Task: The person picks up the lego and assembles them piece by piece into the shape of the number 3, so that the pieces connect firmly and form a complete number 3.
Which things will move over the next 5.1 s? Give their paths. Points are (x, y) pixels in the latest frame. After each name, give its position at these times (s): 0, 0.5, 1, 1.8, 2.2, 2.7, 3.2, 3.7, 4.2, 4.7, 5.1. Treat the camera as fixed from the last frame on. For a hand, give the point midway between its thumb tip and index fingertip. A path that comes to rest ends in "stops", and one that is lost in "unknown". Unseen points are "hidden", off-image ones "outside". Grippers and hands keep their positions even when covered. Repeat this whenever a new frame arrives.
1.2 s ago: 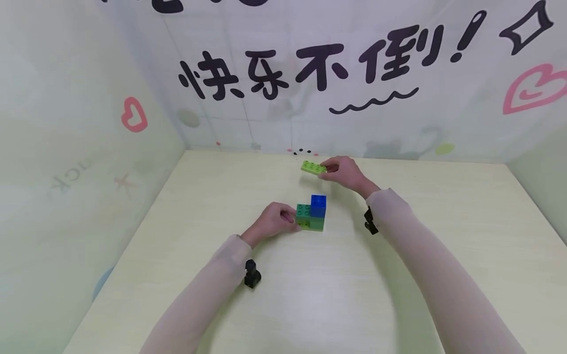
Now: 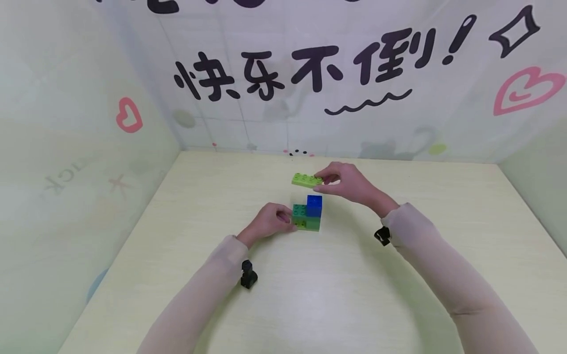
lime green flat lego plate: (307, 181) (307, 190) (306, 197) stops
right hand: (306, 183) (307, 192) (306, 197) (306, 199) (307, 200) (306, 201) (306, 202) (306, 202) (306, 201) (307, 200) (314, 201)

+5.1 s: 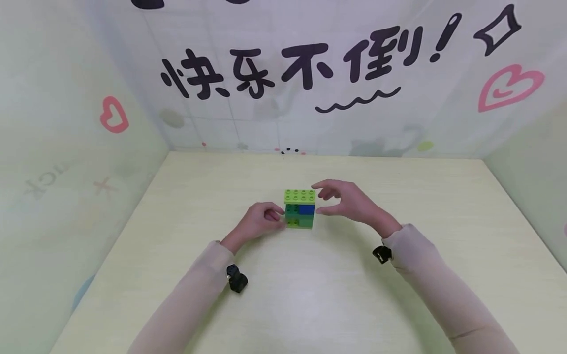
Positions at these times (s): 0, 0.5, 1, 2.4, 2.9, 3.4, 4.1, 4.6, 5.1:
lime green flat lego plate: (299, 196) (299, 196) (299, 196) (299, 194) (300, 192) (299, 187) (299, 179) stops
green and blue lego stack: (299, 214) (299, 214) (299, 214) (299, 214) (300, 212) (300, 210) (300, 204) (300, 202) (300, 200)
left hand: (276, 220) (274, 217) (279, 212) (280, 212) (281, 210) (280, 207) (280, 200) stops
right hand: (306, 200) (313, 211) (309, 212) (307, 212) (306, 210) (306, 207) (305, 200) stops

